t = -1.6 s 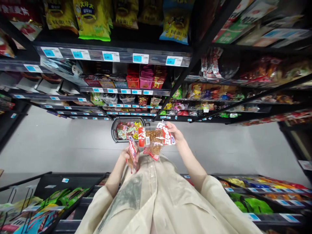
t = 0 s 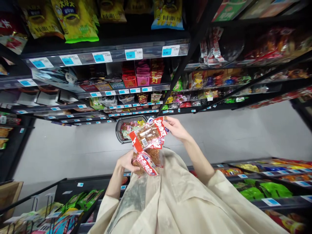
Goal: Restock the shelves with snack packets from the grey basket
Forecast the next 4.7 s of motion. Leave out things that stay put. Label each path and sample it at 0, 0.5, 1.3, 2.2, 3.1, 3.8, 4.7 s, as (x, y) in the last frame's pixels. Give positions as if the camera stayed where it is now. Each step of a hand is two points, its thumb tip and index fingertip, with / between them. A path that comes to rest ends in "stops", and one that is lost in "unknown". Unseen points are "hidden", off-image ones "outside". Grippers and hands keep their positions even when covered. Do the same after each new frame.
small bunch of red snack packets: (144, 164) (145, 162) (146, 162) (145, 161) (151, 165) (151, 162) (149, 158)
bunch of red and white snack packets: (149, 136) (157, 136) (158, 143) (160, 143) (155, 143) (155, 141) (152, 140)
left hand: (140, 172)/(145, 157) (140, 169)/(145, 153) (140, 170)/(146, 158) (141, 170)/(146, 155) (145, 173)/(151, 154) (147, 170)/(153, 149) (147, 166)/(152, 145)
right hand: (162, 122)/(157, 122) (168, 122)/(166, 120) (158, 150)/(165, 136) (159, 146)/(158, 142) (160, 146)/(158, 141) (162, 142)/(162, 138) unknown

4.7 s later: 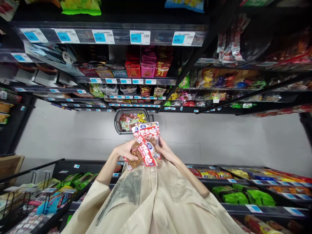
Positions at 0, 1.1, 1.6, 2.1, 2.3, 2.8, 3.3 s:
small bunch of red snack packets: (142, 153) (138, 153) (145, 155) (131, 150) (129, 146) (143, 149) (145, 149)
bunch of red and white snack packets: (148, 136) (145, 138) (151, 135) (162, 135) (159, 140) (167, 143) (172, 137)
left hand: (138, 161)/(148, 141) (135, 160)/(141, 147) (141, 160)/(150, 145) (132, 155)/(137, 136) (132, 146)/(131, 137) (145, 152)/(143, 145) (150, 153)/(148, 146)

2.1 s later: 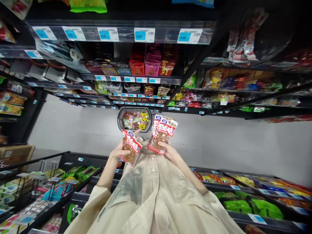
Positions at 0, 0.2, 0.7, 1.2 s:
small bunch of red snack packets: (130, 148) (129, 143) (143, 148) (144, 148)
bunch of red and white snack packets: (162, 135) (159, 140) (167, 143) (172, 137)
left hand: (131, 152)/(137, 134) (131, 144)/(131, 135) (144, 150)/(143, 143) (149, 152)/(148, 145)
right hand: (156, 144)/(157, 137) (157, 150)/(156, 141) (166, 155)/(163, 147) (168, 147)/(166, 140)

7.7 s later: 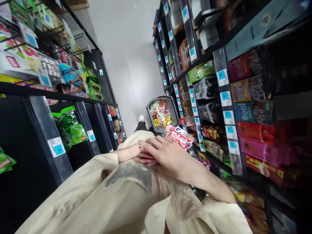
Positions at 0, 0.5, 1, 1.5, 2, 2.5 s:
small bunch of red snack packets: (148, 155) (151, 151) (152, 153) (186, 139) (188, 123) (190, 123)
bunch of red and white snack packets: hidden hidden (159, 129) (149, 124) (140, 135) (137, 143)
right hand: (156, 159)/(139, 145) (149, 158)/(138, 153) (161, 163)/(153, 158) (187, 145)/(186, 145) (186, 130)/(185, 129) (190, 131)/(189, 128)

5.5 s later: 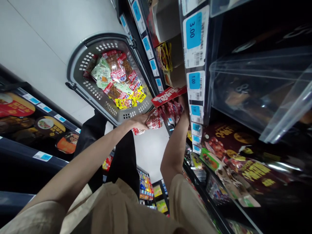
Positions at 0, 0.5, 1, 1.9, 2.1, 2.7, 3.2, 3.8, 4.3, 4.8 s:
bunch of red and white snack packets: (149, 122) (147, 124) (153, 123) (87, 144) outside hidden hidden hidden hidden hidden
left hand: (146, 130)/(152, 116) (151, 129)/(157, 111) (160, 124)/(168, 107) (95, 154)/(95, 139) outside/(17, 199) unknown

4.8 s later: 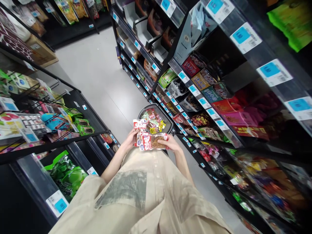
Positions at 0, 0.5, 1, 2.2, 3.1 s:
bunch of red and white snack packets: (140, 131) (145, 131) (145, 130) (145, 130) (146, 133)
red and white snack packet: (152, 142) (164, 132) (149, 132) (156, 124) (149, 135)
left hand: (141, 130)/(140, 129) (142, 127)/(144, 128) (140, 129)/(144, 126) (146, 130)/(144, 128) (146, 134)/(151, 130)
right hand: (158, 142)/(157, 138) (160, 132)/(162, 129) (154, 135)/(150, 132) (161, 131)/(162, 127) (151, 137)/(149, 134)

